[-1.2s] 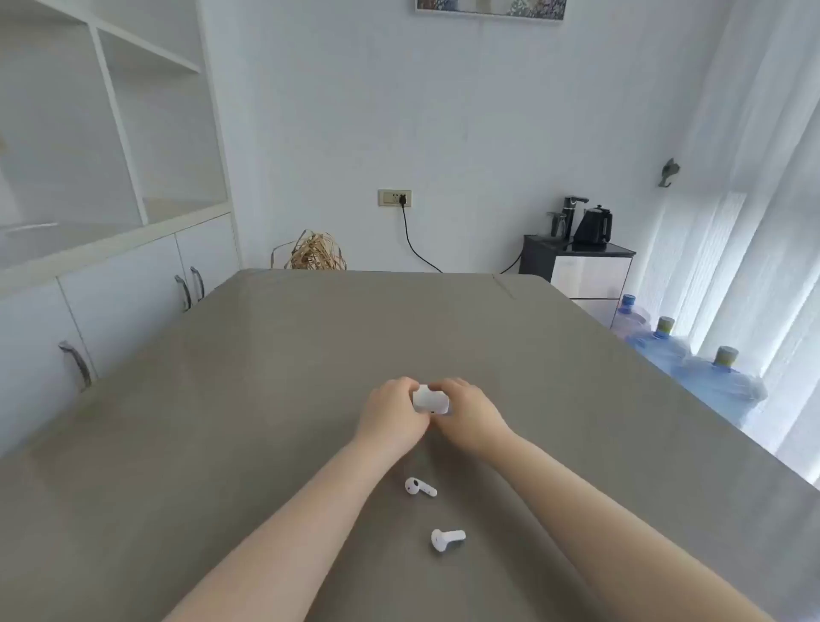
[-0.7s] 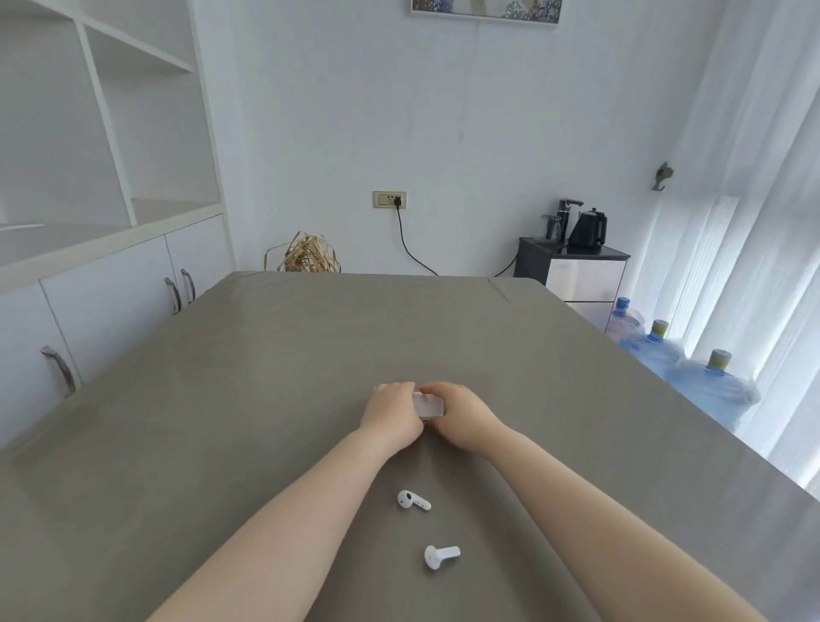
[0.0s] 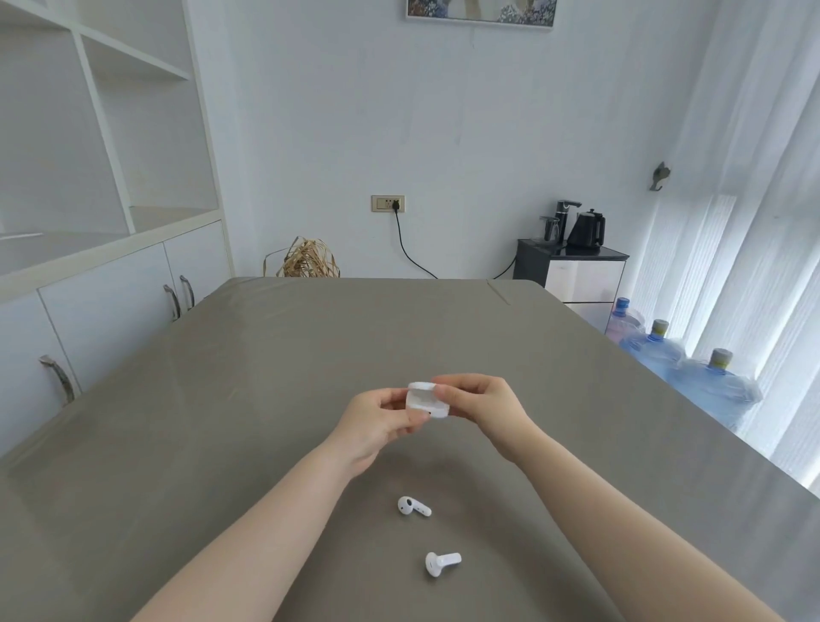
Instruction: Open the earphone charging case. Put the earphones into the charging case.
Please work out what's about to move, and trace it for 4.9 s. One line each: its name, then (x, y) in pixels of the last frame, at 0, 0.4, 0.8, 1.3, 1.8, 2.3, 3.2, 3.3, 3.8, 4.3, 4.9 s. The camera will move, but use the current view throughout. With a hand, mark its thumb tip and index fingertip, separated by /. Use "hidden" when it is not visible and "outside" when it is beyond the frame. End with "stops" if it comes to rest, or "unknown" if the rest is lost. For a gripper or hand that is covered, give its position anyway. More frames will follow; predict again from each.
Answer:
white earphone charging case: (428, 401) (426, 418) stops
white wireless earbud: (413, 507) (413, 507) (413, 507) (408, 501) (417, 428) (418, 419) (419, 428) stops
white wireless earbud: (442, 562) (442, 562) (442, 562) (442, 562) (442, 562) (442, 562) (442, 562) (442, 562) (446, 570) (444, 529) (431, 410)
left hand: (426, 416)/(427, 395) (426, 443)/(421, 417) (416, 427)/(410, 403) (419, 495)/(414, 490) (410, 425)/(416, 412) (412, 415)/(420, 418) (413, 438)/(425, 442) (425, 476)/(430, 489) (458, 577)/(447, 545) (457, 534)/(447, 543) (432, 416)/(444, 419)
right hand: (433, 389)/(428, 386) (434, 380)/(444, 410) (441, 383)/(446, 367) (413, 495)/(413, 494) (425, 430)/(417, 430) (425, 422)/(430, 425) (445, 440)/(435, 447) (445, 468)/(436, 471) (437, 555)/(436, 549) (442, 516)/(432, 521) (439, 418)/(445, 434)

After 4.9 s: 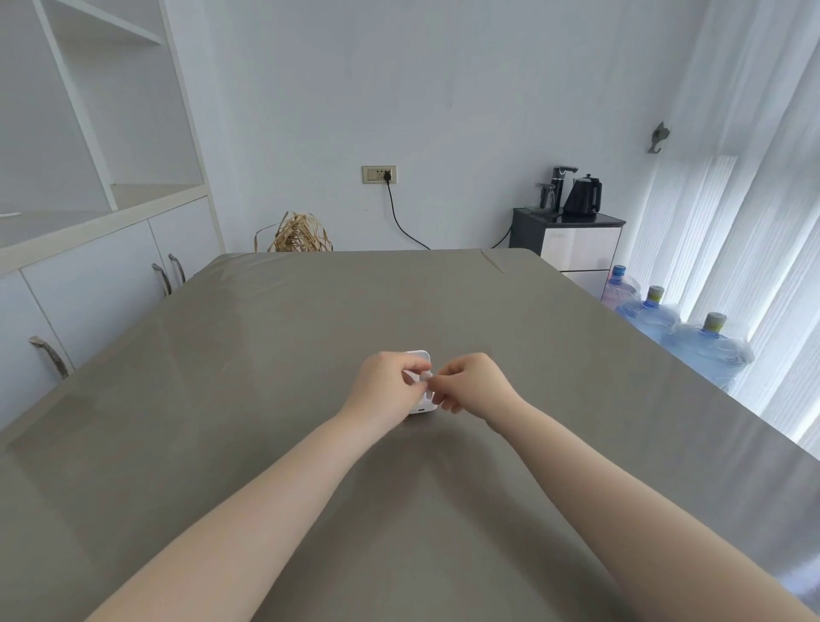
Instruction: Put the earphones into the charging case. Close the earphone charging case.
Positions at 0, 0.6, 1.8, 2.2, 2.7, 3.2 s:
white wireless earbud: (422, 376) (417, 388) (421, 392) (421, 392) (421, 392) hidden
left hand: (422, 381)/(434, 384) (419, 393)/(420, 401) (406, 391)/(395, 362) (415, 409)/(387, 359) (418, 406)/(402, 367) (413, 395)/(410, 375)
right hand: (430, 383)/(436, 398) (426, 386)/(432, 395) (448, 378)/(447, 386) (426, 406)/(434, 356) (423, 408)/(425, 355) (426, 398)/(429, 375)

